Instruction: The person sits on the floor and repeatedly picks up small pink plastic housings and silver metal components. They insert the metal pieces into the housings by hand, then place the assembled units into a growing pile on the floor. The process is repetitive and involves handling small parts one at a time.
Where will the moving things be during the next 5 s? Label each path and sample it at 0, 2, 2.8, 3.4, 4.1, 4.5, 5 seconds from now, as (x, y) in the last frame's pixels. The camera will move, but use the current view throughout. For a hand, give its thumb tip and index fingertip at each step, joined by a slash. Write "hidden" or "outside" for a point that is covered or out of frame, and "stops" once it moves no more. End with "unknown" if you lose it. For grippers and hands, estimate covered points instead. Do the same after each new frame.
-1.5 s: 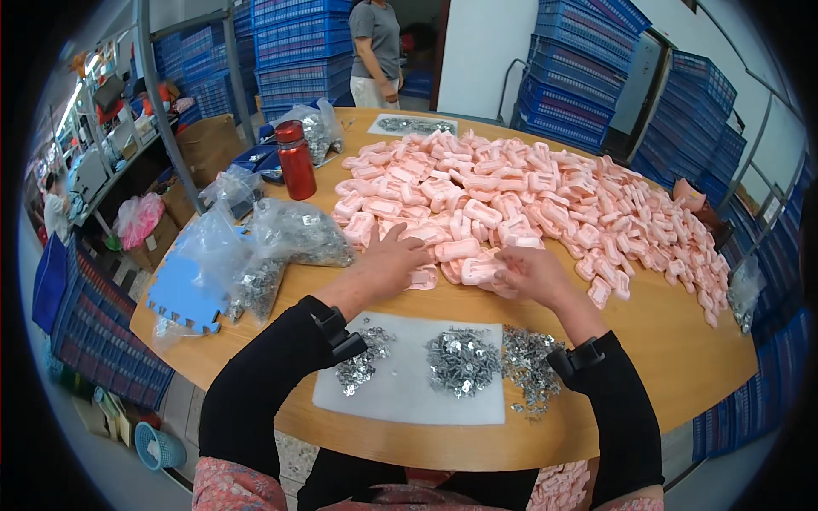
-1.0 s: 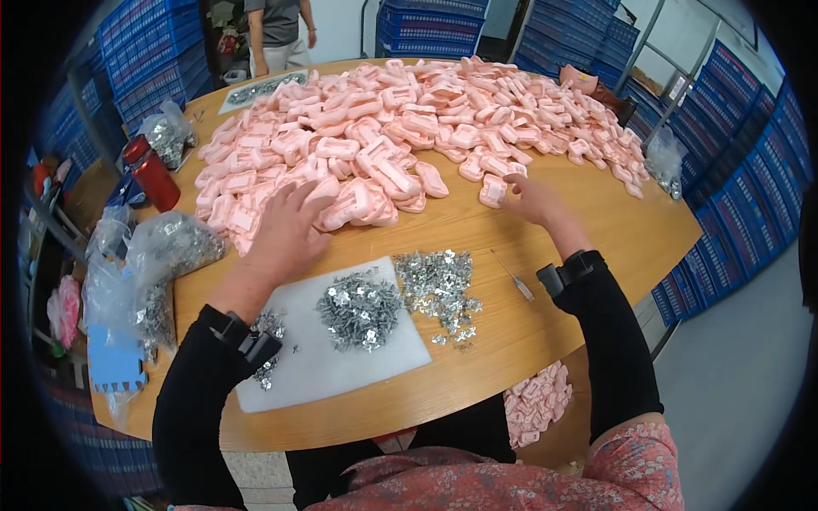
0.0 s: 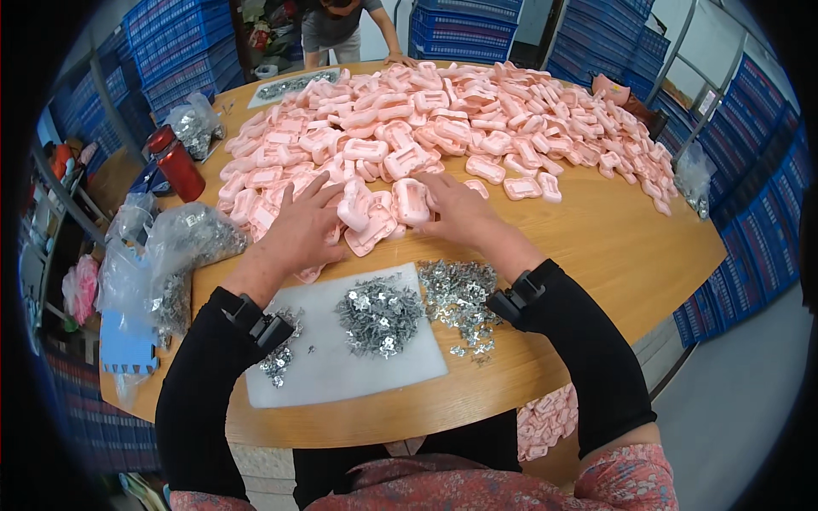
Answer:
pink plastic housing: (412, 202) (402, 219) (356, 390) (351, 399) (360, 404) (409, 383) (388, 383)
silver metal contact plate: hidden hidden hidden hidden (481, 360) (435, 374) (421, 370)
left hand: (339, 249)/(345, 210) (338, 168)/(325, 158) (317, 341)/(380, 331) (323, 356)/(383, 361) (369, 382)/(387, 369) (433, 397)/(430, 365) (407, 371)/(402, 343)
right hand: (422, 226)/(422, 180) (426, 212)/(420, 211) (451, 400)/(453, 380) (512, 365)/(517, 354) (490, 361)/(495, 351) (449, 395)/(448, 376) (419, 386)/(424, 361)

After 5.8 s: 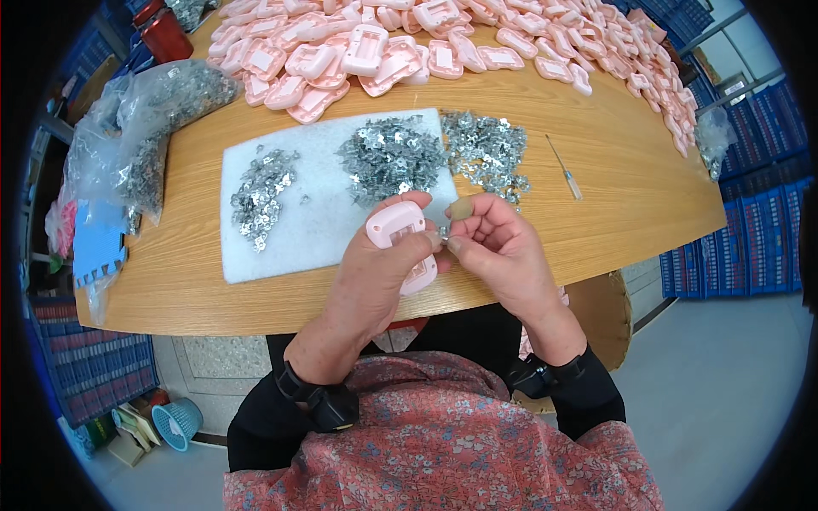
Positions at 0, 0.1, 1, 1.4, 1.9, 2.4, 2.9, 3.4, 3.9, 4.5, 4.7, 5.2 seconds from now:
pink plastic housing: (403, 247) (403, 253) (411, 270) (410, 273) (409, 278) (408, 277) (429, 283) (383, 245) (371, 248) (460, 260) (423, 300) (338, 297)
silver metal contact plate: (442, 234) (452, 233) (416, 242) (410, 247) (413, 251) hidden hidden hidden hidden hidden hidden hidden
left hand: (430, 228)/(425, 200) (407, 210)/(429, 202) (387, 203)/(438, 238) (385, 203)/(434, 219) (388, 209)/(440, 241) (387, 209)/(444, 239) (413, 252)/(424, 235) (381, 214)/(420, 209) (377, 211)/(413, 214) (418, 251)/(429, 212) (429, 266)/(453, 251) (344, 278)/(372, 258)
right hand: (454, 242)/(455, 212) (461, 240)/(463, 210) (429, 243)/(425, 223) (429, 246)/(429, 227) (421, 247)/(417, 244) (419, 245)/(412, 242) (440, 247)/(429, 217) (454, 233)/(448, 204) (419, 272)/(412, 238) (477, 267)/(479, 218) (443, 294)/(438, 245) (380, 199)/(363, 187)

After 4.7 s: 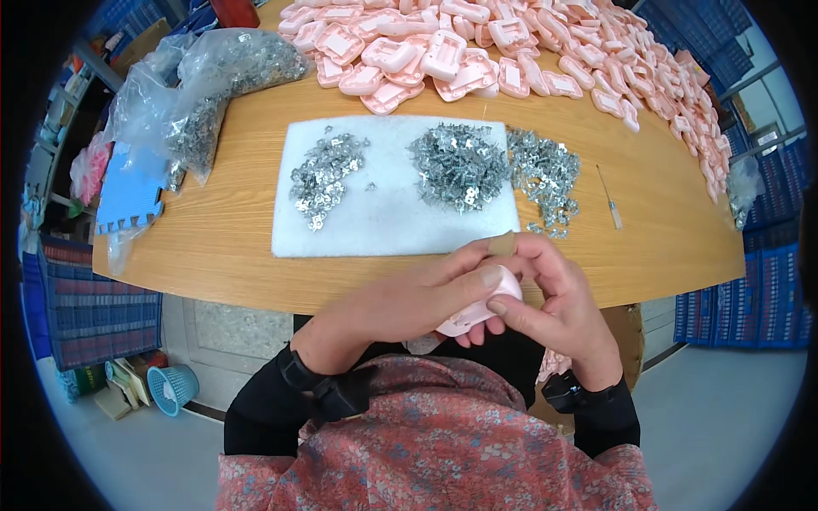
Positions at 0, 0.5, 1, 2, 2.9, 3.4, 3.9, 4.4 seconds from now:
pink plastic housing: (479, 300) (393, 286) (377, 255) (400, 224) (428, 268) (427, 265) (443, 268) (401, 248)
small silver metal contact: hidden hidden (419, 184) (442, 227) (428, 237) (436, 237) hidden hidden
left hand: (493, 267)/(508, 258) (407, 268)/(432, 253) (397, 239)/(404, 208) (427, 224)/(424, 179) (404, 211)/(455, 236) (405, 211)/(462, 222) (430, 245)/(445, 219) (402, 213)/(440, 208)
right hand: (499, 296)/(503, 249) (446, 198)/(432, 184) (434, 187)/(422, 174) (454, 226)/(444, 193) (440, 241)/(437, 225) (448, 233)/(450, 211) (454, 232)/(452, 203) (457, 225)/(459, 198)

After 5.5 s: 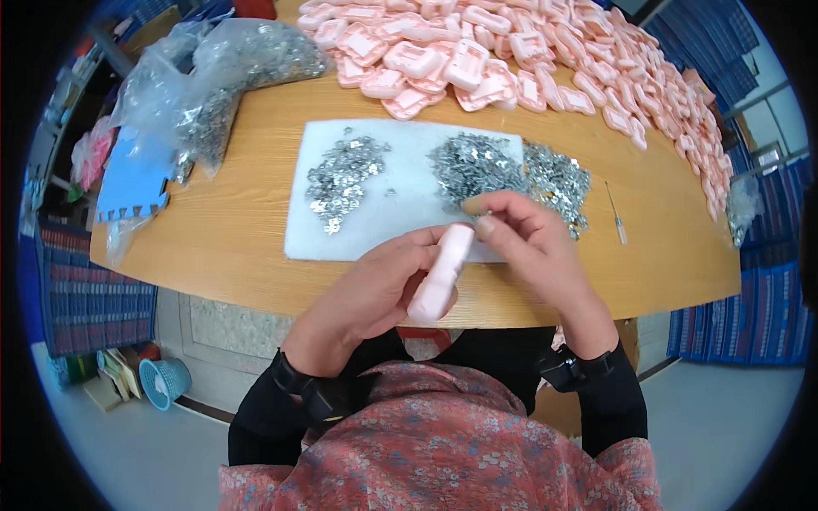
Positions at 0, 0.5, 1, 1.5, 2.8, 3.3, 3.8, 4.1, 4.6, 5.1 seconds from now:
pink plastic housing: (441, 272) (352, 273) (368, 259) (380, 249) (328, 252) (342, 243) (384, 230) (389, 227) (406, 246) (420, 257)
left hand: (441, 239)/(469, 237) (342, 243)/(372, 219) (372, 239)/(394, 215) (399, 236)/(409, 211) (345, 237)/(348, 211) (370, 235)/(364, 206) (426, 239)/(415, 201) (426, 227)/(416, 188) (372, 201)/(428, 196) (397, 207)/(445, 228)
right hand: (473, 230)/(466, 215) (436, 177)/(435, 164) (458, 212)/(450, 201) (446, 226)/(448, 213) (415, 191)/(407, 178) (404, 228)/(401, 207) (444, 236)/(442, 214) (446, 224)/(446, 203) (441, 229)/(443, 202) (441, 250)/(428, 221)

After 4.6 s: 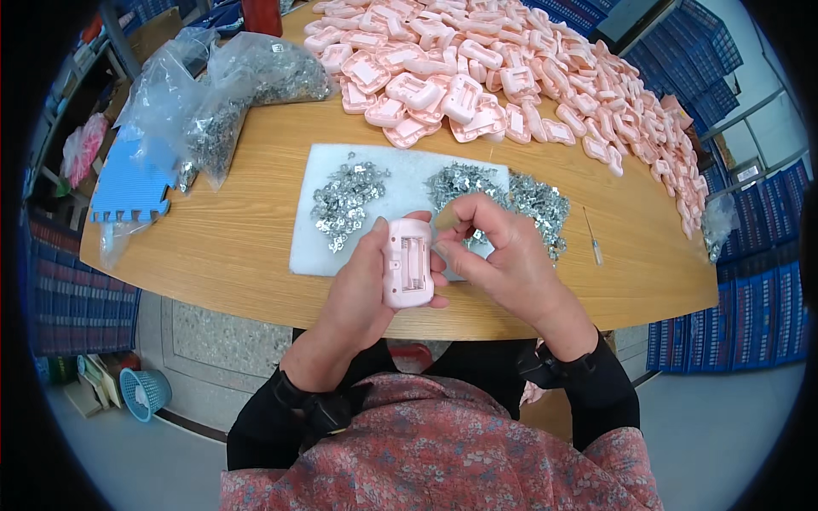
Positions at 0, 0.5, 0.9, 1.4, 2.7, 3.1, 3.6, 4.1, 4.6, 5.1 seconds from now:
pink plastic housing: (408, 263) (420, 274) (418, 270) (420, 275) (439, 290) (433, 294) (392, 289) (400, 293) (407, 300) (421, 288)
left hand: (380, 221)/(428, 219) (401, 227)/(442, 248) (391, 224)/(434, 233) (400, 226)/(439, 233) (427, 260)/(434, 240) (431, 269)/(437, 263) (399, 258)/(435, 268) (407, 265)/(442, 276) (412, 262)/(451, 285) (422, 249)/(481, 263)
right hand: (444, 247)/(446, 224) (440, 267)/(432, 241) (454, 249)/(453, 233) (444, 277)/(440, 259) (451, 247)/(439, 242) (457, 252)/(453, 240) (437, 269)/(440, 244) (440, 272)/(434, 267) (444, 278)/(434, 266) (505, 271)/(494, 244)

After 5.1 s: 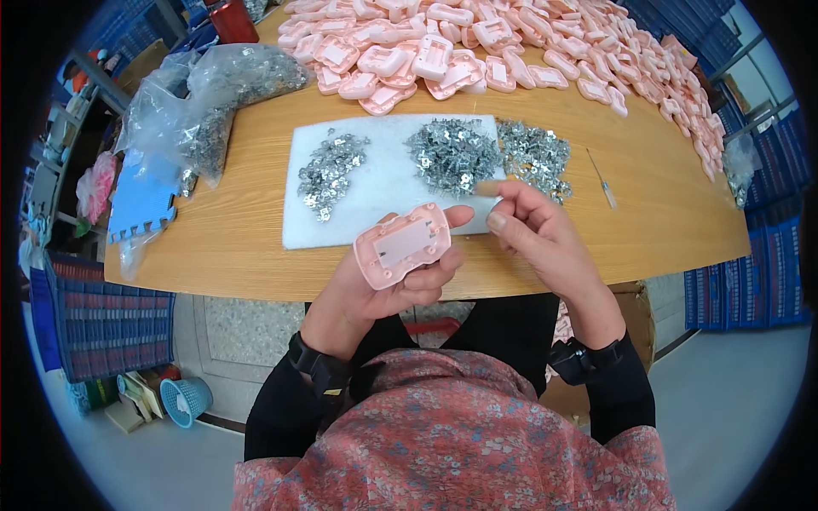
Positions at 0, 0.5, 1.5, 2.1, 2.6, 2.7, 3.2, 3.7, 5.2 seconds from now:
pink plastic housing: (403, 245) (410, 186) (479, 176) (616, 311) hidden hidden hidden hidden hidden
pink plastic housing: hidden hidden hidden hidden hidden hidden (395, 45) (360, 148) (462, 205)
left hand: (398, 205)/(465, 213) (407, 161)/(451, 160) (466, 154)/(457, 132) (447, 128)/(444, 127) (465, 87)/(456, 56) (465, 91)/(456, 59) (413, 22)/(383, 23) (364, 118)/(373, 126) (492, 200)/(484, 186)
right hand: (492, 217)/(479, 192) (529, 152)/(511, 129) (521, 196)/(504, 187) (636, 322)/(627, 316) (632, 330)/(631, 324) (639, 321)/(638, 314) (633, 272)/(631, 261) (555, 208)/(558, 201) (509, 203)/(514, 188)

